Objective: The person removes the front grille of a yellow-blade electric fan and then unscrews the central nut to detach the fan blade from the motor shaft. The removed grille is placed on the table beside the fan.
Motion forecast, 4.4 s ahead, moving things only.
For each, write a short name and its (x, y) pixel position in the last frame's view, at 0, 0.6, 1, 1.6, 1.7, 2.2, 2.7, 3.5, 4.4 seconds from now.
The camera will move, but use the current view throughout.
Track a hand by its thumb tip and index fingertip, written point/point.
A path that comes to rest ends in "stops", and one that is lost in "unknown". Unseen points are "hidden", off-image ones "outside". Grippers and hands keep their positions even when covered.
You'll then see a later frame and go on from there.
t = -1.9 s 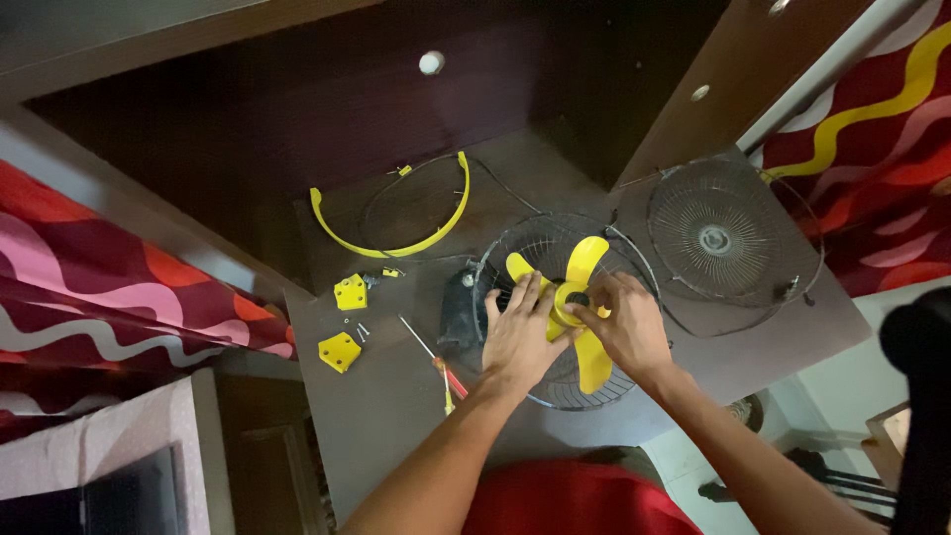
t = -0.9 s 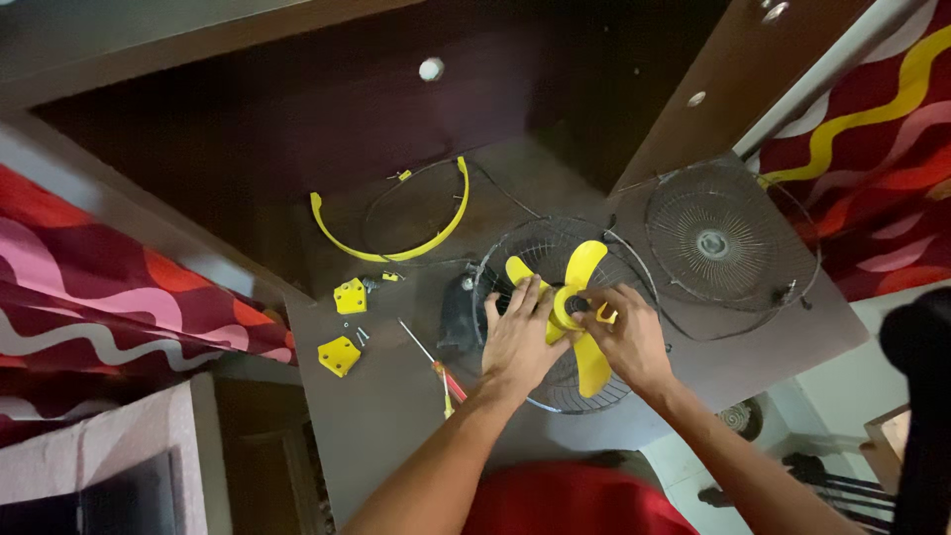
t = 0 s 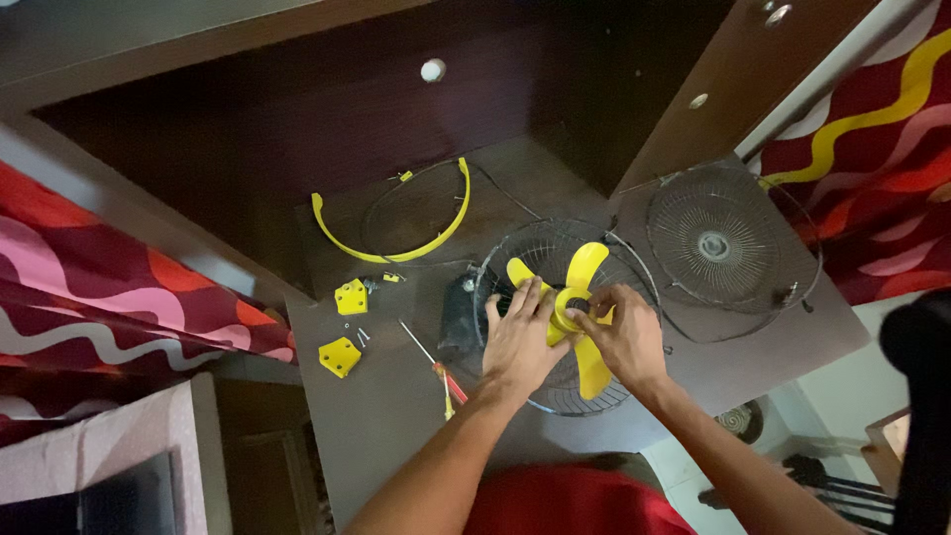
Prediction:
right hand: (569, 315)/(597, 307) (574, 317)/(581, 295) (575, 321)/(583, 296) (568, 316)/(594, 302) (568, 316)/(594, 303) (567, 315)/(595, 303) (579, 320)/(585, 296) (574, 319)/(587, 301) (568, 317)/(587, 291)

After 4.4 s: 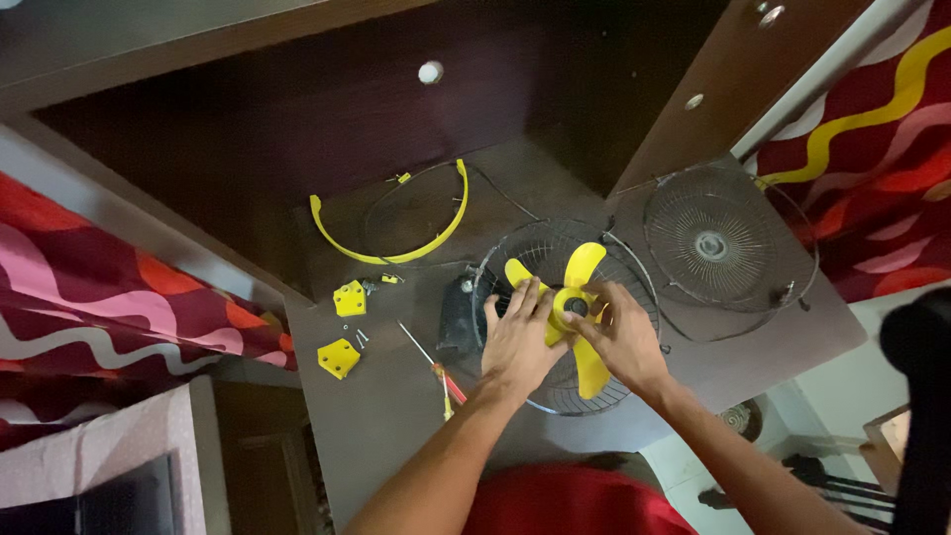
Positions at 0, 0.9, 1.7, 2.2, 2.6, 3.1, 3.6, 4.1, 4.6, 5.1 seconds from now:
right hand: (568, 317)/(586, 291) (563, 319)/(594, 309) (574, 321)/(575, 295) (565, 314)/(586, 299) (561, 314)/(591, 305) (563, 313)/(592, 306) (564, 307)/(590, 299) (573, 314)/(577, 297) (564, 303)/(591, 305) (566, 300)/(600, 292)

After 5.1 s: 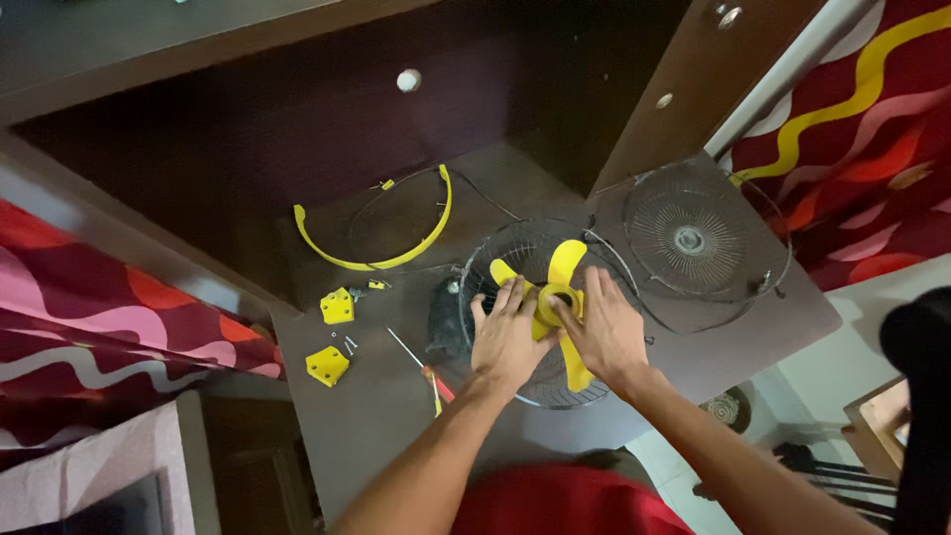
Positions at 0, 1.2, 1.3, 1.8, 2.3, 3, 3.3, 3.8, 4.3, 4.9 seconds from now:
right hand: (550, 299)/(583, 290) (545, 299)/(575, 299) (543, 299)/(574, 303) (567, 319)/(577, 288) (551, 305)/(574, 291) (549, 293)/(574, 305) (549, 287)/(573, 310) (557, 314)/(554, 295) (551, 291)/(570, 292) (549, 310)/(556, 290)

